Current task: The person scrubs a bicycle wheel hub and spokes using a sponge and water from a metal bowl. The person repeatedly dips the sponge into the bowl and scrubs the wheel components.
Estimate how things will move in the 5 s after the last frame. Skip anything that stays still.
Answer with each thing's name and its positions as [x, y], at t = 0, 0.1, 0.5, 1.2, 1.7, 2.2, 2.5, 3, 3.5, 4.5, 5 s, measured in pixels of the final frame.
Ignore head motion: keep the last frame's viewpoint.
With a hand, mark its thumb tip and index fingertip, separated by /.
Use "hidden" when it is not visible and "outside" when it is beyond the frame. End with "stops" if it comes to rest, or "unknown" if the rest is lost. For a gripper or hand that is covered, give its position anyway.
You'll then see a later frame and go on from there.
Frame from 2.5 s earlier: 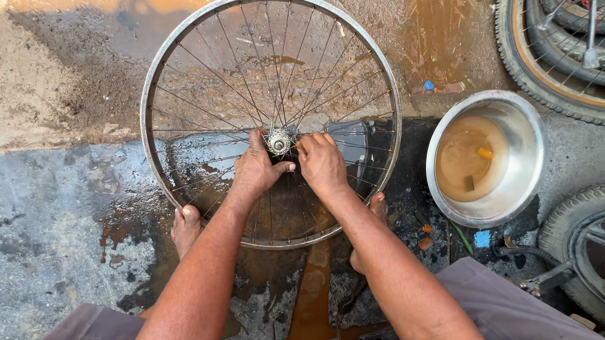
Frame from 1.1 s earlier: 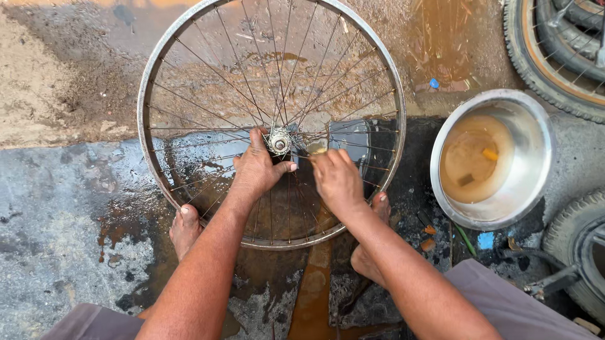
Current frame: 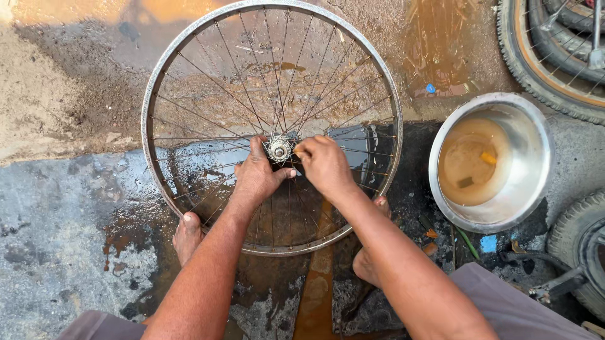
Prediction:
small orange scrubbing sponge: [299, 154] [302, 156] [317, 157] [294, 143] [306, 154] [303, 151] [301, 150] [298, 147] [327, 153] [371, 135] [326, 140]
left hand: [294, 172]/[263, 137] [293, 169]/[261, 136] [290, 160]/[260, 147] [282, 166]/[277, 107] [282, 167]/[279, 117] [284, 169]/[281, 118] [283, 170]/[282, 118] [282, 169]/[280, 116] [283, 169]/[280, 116] [293, 158]/[264, 115] [294, 161]/[266, 125]
right hand: [310, 156]/[311, 157] [308, 160]/[310, 158] [318, 150]/[317, 145] [305, 148]/[303, 144] [309, 156]/[308, 152] [315, 166]/[311, 156] [320, 168]/[315, 157] [306, 165]/[302, 156] [324, 157]/[323, 153] [370, 138]/[367, 130] [327, 142]/[326, 129]

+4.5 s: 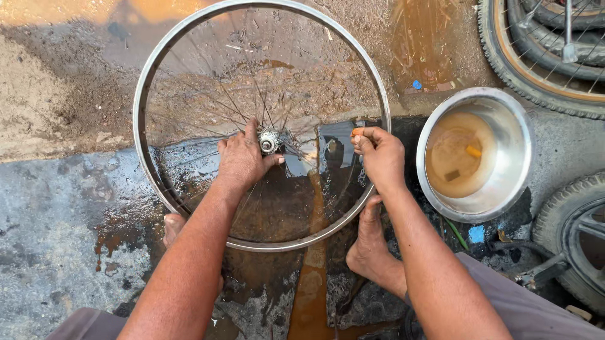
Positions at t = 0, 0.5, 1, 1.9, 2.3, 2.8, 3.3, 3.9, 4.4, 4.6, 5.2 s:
small orange scrubbing sponge: [357, 134] [314, 141] [284, 145] [296, 138] [299, 142] [299, 139] [287, 144] [282, 144] [294, 146] [284, 143] [296, 149]
left hand: [282, 160]/[252, 119] [284, 163]/[254, 128] stops
right hand: [357, 137]/[354, 129] [314, 142]/[313, 130] [287, 154]/[287, 146] [306, 141]/[300, 133] [309, 138]/[298, 129] [306, 140]/[302, 134] [289, 145]/[288, 139] [284, 143]/[284, 137] [299, 150]/[298, 144] [292, 149]/[292, 143] [297, 153]/[298, 148]

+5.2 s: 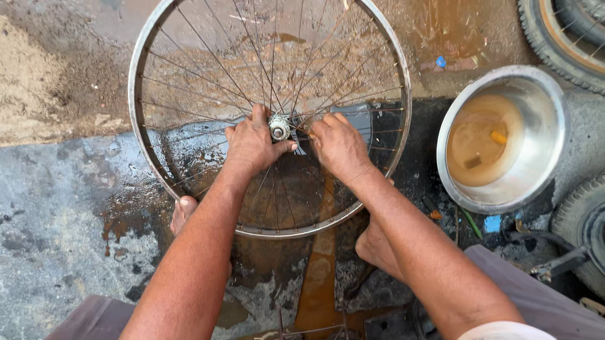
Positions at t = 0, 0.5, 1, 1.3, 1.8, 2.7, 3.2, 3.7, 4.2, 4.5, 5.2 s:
small orange scrubbing sponge: [310, 134] [306, 140] [314, 142] [318, 143] [316, 139] [312, 132] [304, 129] [296, 125] [299, 116] [309, 122] hidden
left hand: [296, 148]/[265, 114] [295, 158]/[268, 115] [294, 161]/[268, 113] [294, 160]/[268, 112] [295, 159]/[268, 111] [295, 159]/[268, 112] [296, 157]/[266, 111] [295, 147]/[255, 120] stops
right hand: [312, 139]/[312, 134] [311, 144]/[310, 140] [310, 150]/[307, 142] [321, 150]/[319, 142] [319, 149]/[317, 143] [314, 136]/[316, 133] [341, 131]/[342, 129] [298, 124]/[298, 119] [304, 123]/[307, 121] [313, 126]/[313, 121] [314, 139]/[312, 132]

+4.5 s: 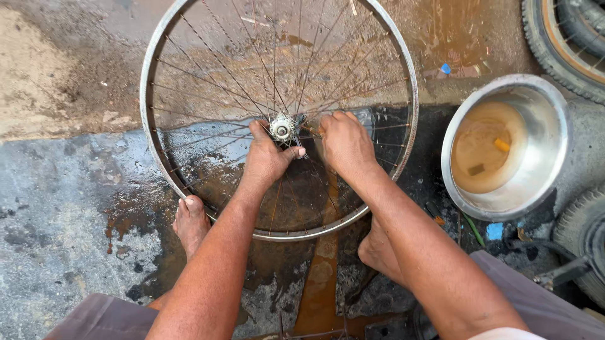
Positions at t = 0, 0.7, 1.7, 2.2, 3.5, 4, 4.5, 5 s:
small orange scrubbing sponge: [316, 130] hidden hidden hidden hidden [302, 135] [311, 151] hidden
left hand: [302, 151]/[262, 125] [301, 151]/[263, 125] [303, 153]/[264, 127] [301, 155]/[264, 130] [282, 159]/[280, 95] [283, 163]/[273, 109] stops
right hand: [320, 134]/[320, 129] [322, 147]/[319, 140] [310, 147]/[310, 142] [309, 137]/[312, 133] [300, 141]/[302, 136] [305, 142]/[306, 137] [313, 152]/[314, 147] [320, 163]/[317, 158]

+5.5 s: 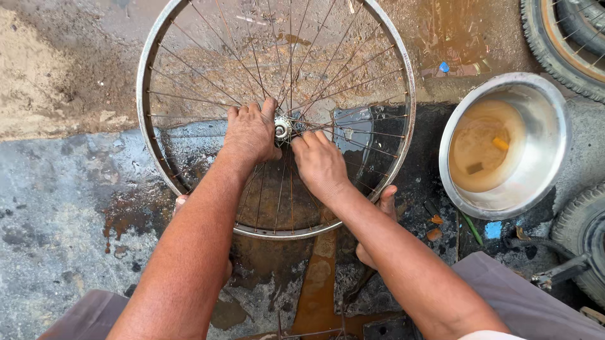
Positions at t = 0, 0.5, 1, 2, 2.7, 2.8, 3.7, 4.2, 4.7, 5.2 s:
small orange scrubbing sponge: hidden hidden hidden [296, 127] [304, 135] hidden hidden hidden [314, 134] [301, 127]
left hand: [277, 160]/[268, 104] [277, 162]/[268, 107] [280, 160]/[265, 105] [299, 148]/[253, 118] stops
right hand: [305, 154]/[305, 152] [307, 146]/[309, 142] [332, 144]/[334, 143] [303, 128]/[306, 123] [308, 139]/[311, 137] [301, 142]/[302, 138] [319, 142]/[321, 140] [323, 144]/[324, 139] [318, 136]/[320, 133] [307, 128]/[310, 124]

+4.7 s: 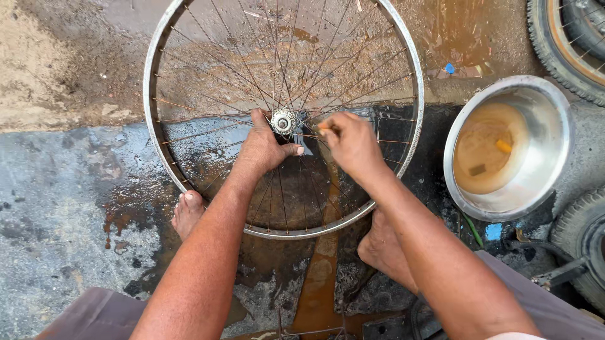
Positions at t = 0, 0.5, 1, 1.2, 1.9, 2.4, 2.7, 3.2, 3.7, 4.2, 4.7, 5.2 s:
small orange scrubbing sponge: [322, 132] [310, 125] [315, 130] [305, 126] [319, 132] [320, 132] [318, 135] [323, 137] [328, 139] [338, 141] [338, 141] [333, 145]
left hand: [301, 150]/[263, 114] [302, 150]/[262, 116] [290, 150]/[257, 120] [290, 149]/[277, 83] [292, 151]/[280, 78] [293, 155]/[270, 83] [293, 156]/[272, 87] [293, 155]/[273, 87] stops
right hand: [326, 135]/[329, 132] [316, 126]/[319, 123] [318, 133]/[320, 126] [308, 129]/[310, 123] [320, 130]/[321, 127] [321, 133]/[323, 132] [319, 138]/[320, 137] [314, 145]/[315, 142] [339, 141]/[340, 138] [345, 145]/[346, 140] [347, 146]/[347, 143] [339, 154]/[343, 152]

